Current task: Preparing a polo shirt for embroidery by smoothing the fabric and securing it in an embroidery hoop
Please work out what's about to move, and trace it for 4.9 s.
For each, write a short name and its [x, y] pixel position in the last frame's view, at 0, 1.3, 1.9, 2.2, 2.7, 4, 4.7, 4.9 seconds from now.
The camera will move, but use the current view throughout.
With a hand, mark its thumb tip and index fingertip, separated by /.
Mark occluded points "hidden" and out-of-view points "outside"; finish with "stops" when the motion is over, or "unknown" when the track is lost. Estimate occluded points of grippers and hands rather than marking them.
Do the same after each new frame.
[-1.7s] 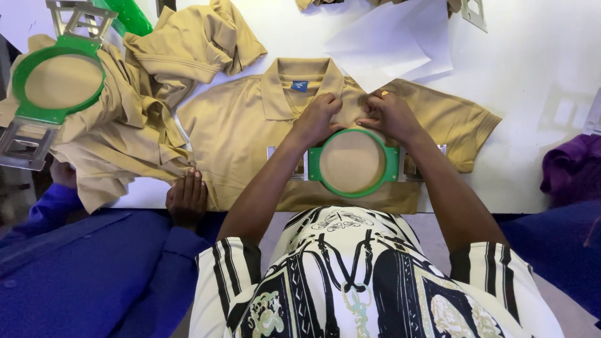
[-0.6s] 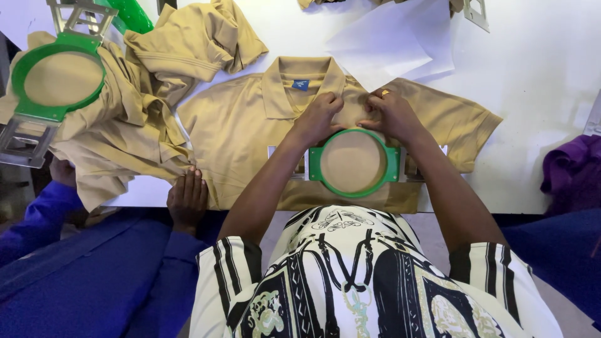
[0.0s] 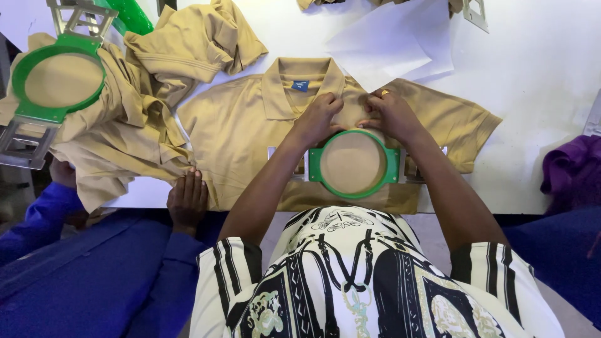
left hand: [347, 133]/[337, 112] [323, 113]/[323, 110] [271, 163]/[267, 148] [272, 163]/[268, 148] [272, 163]/[268, 150] [274, 165]/[270, 151] [272, 163]/[269, 150] [268, 167]/[266, 155]
right hand: [361, 126]/[370, 111] [384, 115]/[389, 113] [423, 158]/[450, 148] [423, 155]/[449, 144] [422, 158]/[449, 147] [426, 155]/[448, 145] [426, 156]/[446, 145] [433, 162]/[450, 145]

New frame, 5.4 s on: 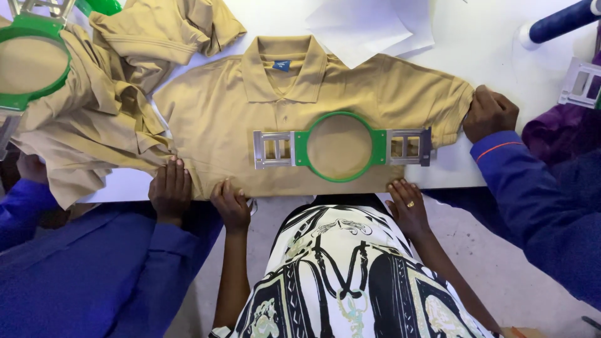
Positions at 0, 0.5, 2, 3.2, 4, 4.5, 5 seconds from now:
left hand: [242, 192]/[228, 179] [242, 195]/[224, 181] [343, 142]/[325, 116] [257, 184]/[250, 175] [292, 189]/[294, 176] [295, 186]/[295, 177] [280, 189]/[281, 178]
right hand: [385, 199]/[388, 185] [389, 200]/[391, 188] [356, 144]/[360, 119] [376, 197]/[381, 188] [375, 200]/[378, 189] [381, 196]/[386, 189] [383, 195]/[387, 188]

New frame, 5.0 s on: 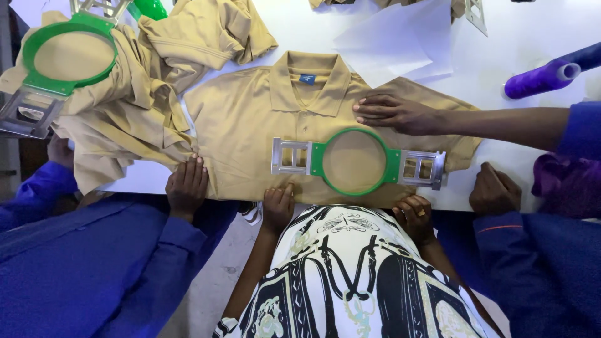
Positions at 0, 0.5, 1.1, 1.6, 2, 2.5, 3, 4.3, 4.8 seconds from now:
left hand: [292, 193]/[294, 182] [292, 194]/[295, 184] [286, 185]/[288, 172] [283, 182]/[285, 169] [284, 179]/[285, 168] [283, 179]/[285, 168] [286, 189]/[286, 180] [325, 201]/[327, 193] [328, 201]/[329, 193]
right hand: [393, 209]/[397, 202] [397, 206]/[399, 202] [401, 191]/[401, 184] [396, 183]/[397, 178] [397, 181]/[398, 178] [397, 176]/[398, 176] [390, 183]/[384, 179] [415, 186]/[395, 182] [397, 199]/[392, 196]

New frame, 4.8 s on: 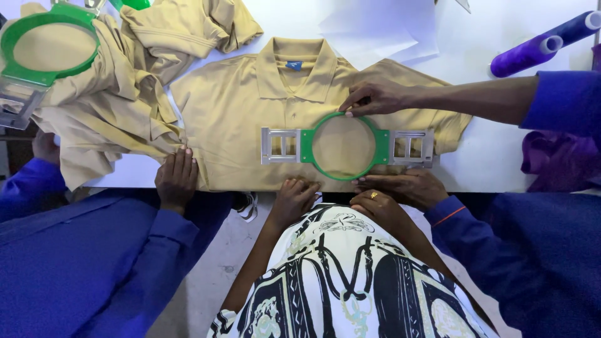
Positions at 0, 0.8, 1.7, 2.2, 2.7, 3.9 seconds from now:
green embroidery hoop with metal brackets: [344, 146] [344, 146] [344, 146] [344, 146] [347, 142] [350, 128]
left hand: [320, 195]/[320, 187] [322, 198]/[324, 188] [322, 198]/[324, 184] [318, 195]/[321, 185] [271, 139]/[271, 133] [343, 131]/[333, 109]
right hand: [388, 190]/[383, 188] [342, 210]/[335, 195] [340, 198]/[335, 188] [354, 199]/[349, 193] [407, 135]/[403, 132] [354, 133]/[364, 114]

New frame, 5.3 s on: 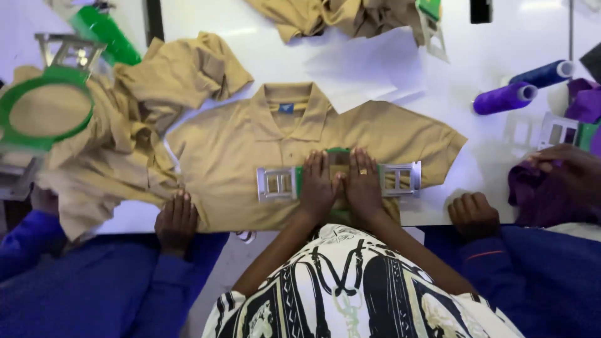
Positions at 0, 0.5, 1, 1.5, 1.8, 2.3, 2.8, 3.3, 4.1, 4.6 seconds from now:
left hand: [340, 173]/[326, 153] [338, 172]/[317, 150] [323, 161]/[320, 150] [325, 152]/[329, 138] [327, 155]/[328, 147] [330, 159]/[332, 153] [334, 161]/[329, 153] [335, 160]/[328, 155] [241, 193]/[233, 179] [239, 192]/[225, 174]
right hand: [341, 174]/[351, 151] [344, 166]/[351, 150] [348, 158]/[355, 144] [352, 153]/[349, 143] [344, 155]/[344, 141] [342, 160]/[345, 151] [336, 158]/[342, 148] [338, 160]/[343, 152] [390, 185]/[398, 164] [381, 194]/[395, 170]

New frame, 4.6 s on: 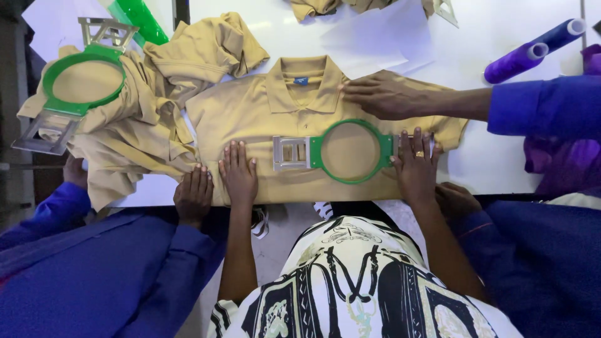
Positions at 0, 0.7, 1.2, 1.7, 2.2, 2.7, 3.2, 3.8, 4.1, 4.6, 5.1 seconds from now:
green embroidery hoop with metal brackets: [350, 151] [349, 152] [349, 152] [350, 145] [347, 156] [346, 159] [349, 161] [345, 162] [350, 165] stops
tan polo shirt: [313, 131] [312, 130] [312, 130] [312, 130] [312, 130] [309, 123] [310, 128] [313, 139] [313, 155] [315, 164] [318, 157]
left hand: [254, 159]/[242, 142] [264, 166]/[264, 158] [307, 181]/[315, 171] [325, 146]/[328, 135] [337, 130]/[340, 122] [346, 138]/[340, 129] [349, 136]/[344, 130] [348, 199]/[347, 194] [358, 203]/[354, 192] [352, 197]/[349, 180] [350, 198]/[348, 182]
right hand: [390, 156]/[403, 132] [362, 210]/[361, 196] [352, 200]/[351, 192] [372, 152]/[372, 141] [362, 134]/[360, 122] [356, 141]/[359, 129] [354, 138]/[357, 129] [352, 205]/[352, 191] [362, 199]/[362, 189] [354, 195]/[355, 179] [353, 197]/[353, 183]

